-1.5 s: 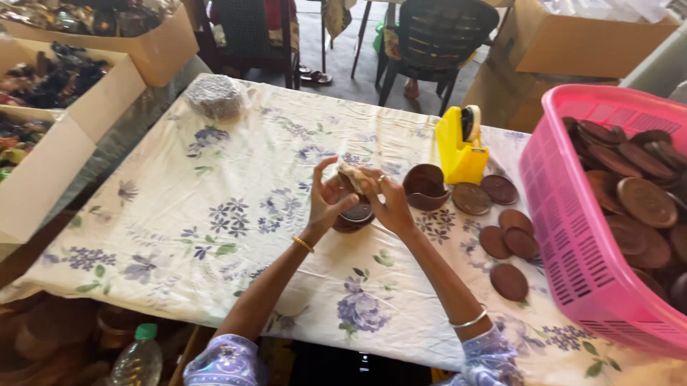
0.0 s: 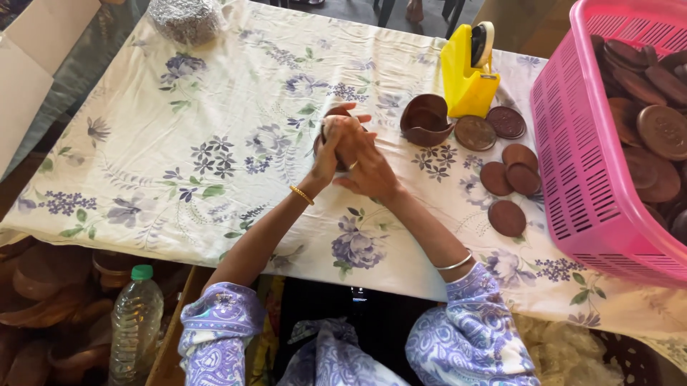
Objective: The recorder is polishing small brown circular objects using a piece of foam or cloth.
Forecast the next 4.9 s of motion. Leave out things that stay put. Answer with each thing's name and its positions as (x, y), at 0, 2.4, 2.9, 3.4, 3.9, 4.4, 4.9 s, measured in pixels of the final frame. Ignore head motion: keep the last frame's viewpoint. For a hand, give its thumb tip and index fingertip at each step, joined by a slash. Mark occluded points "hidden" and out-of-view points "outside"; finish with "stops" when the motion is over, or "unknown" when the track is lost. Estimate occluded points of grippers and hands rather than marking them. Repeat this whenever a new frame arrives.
cream foam piece: (331, 127) (399, 182) stops
plain brown wooden coaster: (337, 145) (375, 172) stops
thin black cable: hidden hidden hidden hidden (375, 325) (368, 361) outside
right hand: (333, 170)/(348, 127) (405, 347)/(394, 342) (406, 338)/(403, 326) (391, 342)/(388, 332) (387, 327)/(390, 318) (375, 369)/(376, 340) (346, 308)/(352, 288)

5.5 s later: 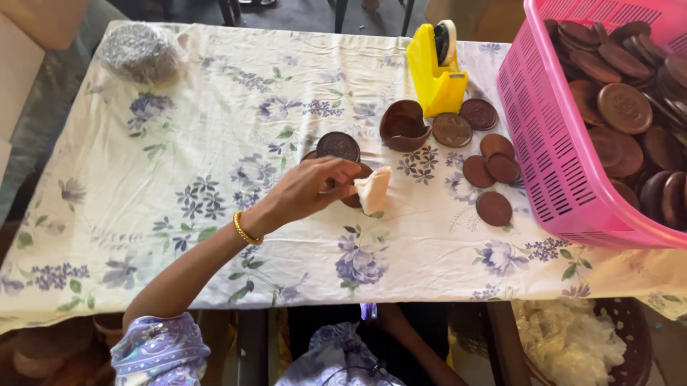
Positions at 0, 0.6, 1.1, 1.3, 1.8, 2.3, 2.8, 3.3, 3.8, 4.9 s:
cream foam piece: (372, 190) (372, 190) (372, 190) (372, 190) (373, 183) (355, 164) (347, 173) (365, 117) (334, 120) (337, 122)
plain brown wooden coaster: (353, 186) (353, 186) (353, 186) (353, 186) (359, 170) (355, 182) (357, 188) (350, 138) hidden (333, 135)
stack of dark carved coasters: (338, 149) (336, 163) (337, 166) (330, 158) (313, 127) (267, 121) (263, 114) stops
reddish-brown rimmed coaster: (310, 160) (322, 183) (318, 179) (314, 174) (282, 161) (251, 148) (245, 140) stops
brown floral-carved coaster: hidden hidden hidden hidden (323, 154) (303, 150) (288, 145) stops
left hand: (353, 190)/(360, 170) (333, 206)/(335, 140) (335, 193)/(336, 156) (333, 183)/(329, 148) (336, 165)/(304, 122) (309, 146)/(278, 110) (311, 157)/(313, 140) (331, 112)/(364, 116) (305, 125)/(340, 115) (324, 116)/(351, 108)
right hand: (364, 337)/(365, 303) (380, 196)/(384, 171) (347, 190)/(357, 148) (351, 203)/(364, 150) (355, 199)/(361, 147) (350, 171)/(351, 147) (352, 198)/(348, 164) (360, 114)/(365, 113) (336, 144)/(331, 118) (342, 135)/(346, 121)

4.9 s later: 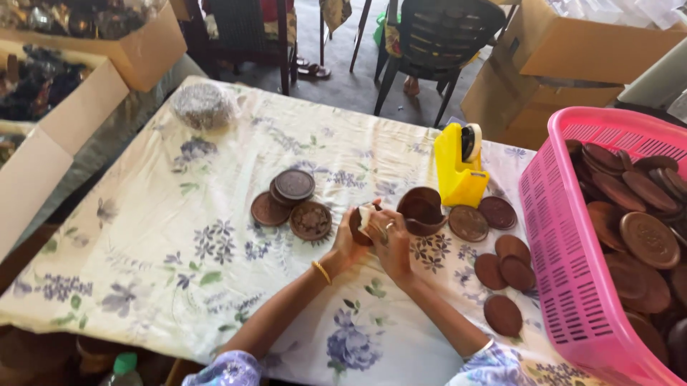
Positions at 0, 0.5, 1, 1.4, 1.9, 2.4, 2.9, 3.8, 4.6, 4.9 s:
cream foam piece: (366, 219) (358, 225) (368, 231) (383, 240) (385, 237) (377, 234) (370, 232) (384, 237) (382, 234) (389, 244)
plain brown wooden coaster: (360, 225) (368, 209) (369, 226) (370, 239) (372, 239) (366, 230) (365, 230) (373, 248) (371, 240) (374, 239)
left hand: (352, 205)/(380, 200) (346, 195)/(376, 190) (357, 215)/(384, 212) (361, 218)/(386, 221) (362, 220)/(385, 223) (357, 220)/(372, 206) (345, 219)/(373, 206) (357, 226)/(391, 221) (362, 220)/(387, 222) (365, 222)/(387, 221)
right hand: (368, 227)/(375, 214) (359, 237)/(359, 227) (365, 245)/(368, 235) (381, 233)/(386, 222) (387, 230)/(390, 220) (374, 235)/(379, 225) (371, 240)/(374, 234) (378, 248)/(378, 238) (381, 238)/(381, 231) (389, 233)/(393, 226)

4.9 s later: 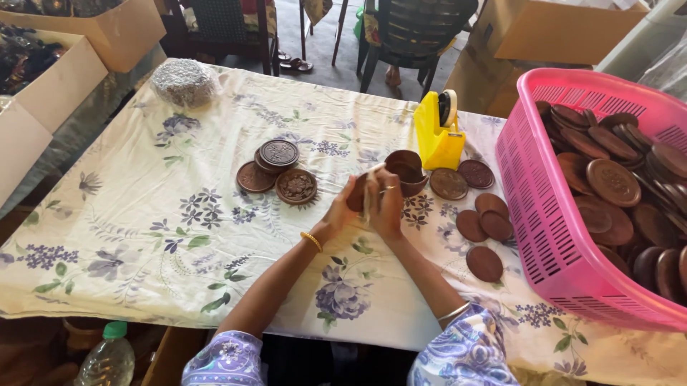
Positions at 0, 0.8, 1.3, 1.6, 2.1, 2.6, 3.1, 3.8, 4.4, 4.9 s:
cream foam piece: (371, 189) (362, 176) (379, 179) (355, 183) (380, 187) (383, 181) (370, 187) (371, 181) (358, 188) (354, 190)
plain brown wooden coaster: (359, 192) (355, 191) (362, 187) (363, 181) (353, 201) (358, 197) (361, 204) (354, 194) (353, 203) (351, 206)
left hand: (350, 177)/(371, 178) (346, 172)/(372, 175) (347, 172)/(374, 172) (340, 169)/(370, 176) (356, 206)/(362, 206) (364, 202)/(366, 198) (359, 210)/(368, 201) (359, 199)/(362, 195) (362, 202)/(363, 195) (357, 205)/(360, 199)
right hand: (371, 181)/(376, 174) (358, 188)/(359, 184) (377, 177)/(381, 169) (354, 195)/(358, 184) (349, 193)/(346, 184) (366, 185)/(355, 168) (356, 198)/(347, 180) (362, 192)/(362, 172) (358, 192)/(344, 179) (352, 198)/(340, 183)

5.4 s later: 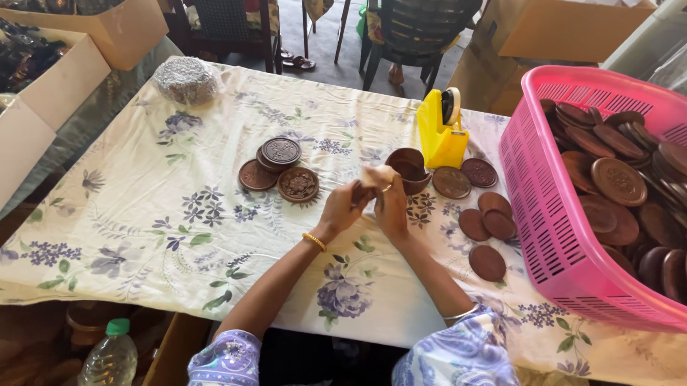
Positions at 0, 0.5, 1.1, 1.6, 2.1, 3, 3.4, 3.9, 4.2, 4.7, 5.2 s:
cream foam piece: (375, 177) (378, 176) (367, 184) (366, 188) (359, 193) (368, 182) (372, 175) (377, 177) (377, 178) (378, 176) (364, 187)
plain brown wooden coaster: (360, 193) (362, 192) (360, 204) (358, 204) (355, 208) (359, 200) (362, 191) (361, 185) (360, 195) (365, 189) (359, 203)
left hand: (369, 195)/(363, 191) (372, 195)/(373, 186) (363, 203)/(364, 200) (360, 201)/(362, 198) (360, 206)/(362, 203) (358, 201)/(362, 195) (367, 195)/(364, 182) (368, 192)/(367, 184) (367, 196)/(363, 195) (371, 194)/(373, 180) (359, 202)/(360, 200)
right hand: (375, 184)/(368, 167) (377, 185)/(377, 160) (361, 195)/(353, 176) (360, 196)/(353, 177) (347, 202)/(346, 185) (358, 201)/(357, 172) (372, 184)/(373, 164) (370, 186)/(378, 156) (370, 188)/(375, 162) (382, 180)/(379, 162) (356, 200)/(352, 180)

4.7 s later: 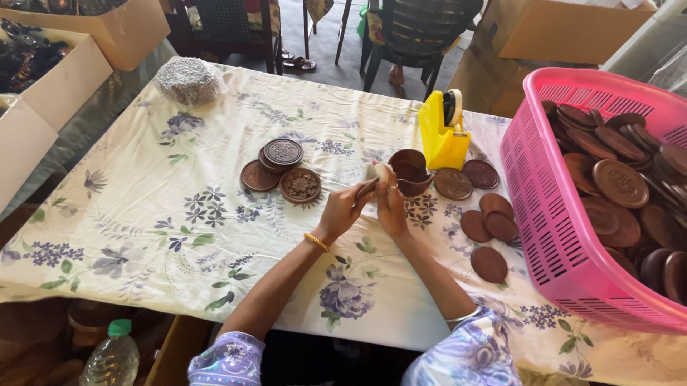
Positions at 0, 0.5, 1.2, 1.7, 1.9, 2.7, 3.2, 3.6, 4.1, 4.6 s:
cream foam piece: (378, 176) (364, 187) (379, 177) (382, 178) (368, 181) (374, 176) (373, 177) (381, 173) (379, 169) (372, 176)
plain brown wooden coaster: (365, 189) (360, 203) (360, 193) (365, 191) (360, 201) (364, 192) (360, 193) (366, 186) (365, 185) (360, 193)
left hand: (371, 194)/(372, 180) (359, 202)/(360, 200) (367, 195)/(366, 188) (371, 197)/(365, 192) (361, 200)/(361, 198) (369, 197)/(367, 186) (367, 192)/(364, 186) (369, 191)/(366, 189) (368, 189)/(365, 187) (367, 191)/(366, 182)
right hand: (381, 180)/(378, 162) (356, 200)/(352, 180) (376, 187)/(370, 167) (378, 184)/(379, 167) (361, 195)/(356, 175) (375, 184)/(375, 163) (372, 185)/(364, 165) (382, 179)/(385, 159) (381, 181)/(384, 161) (373, 181)/(364, 166)

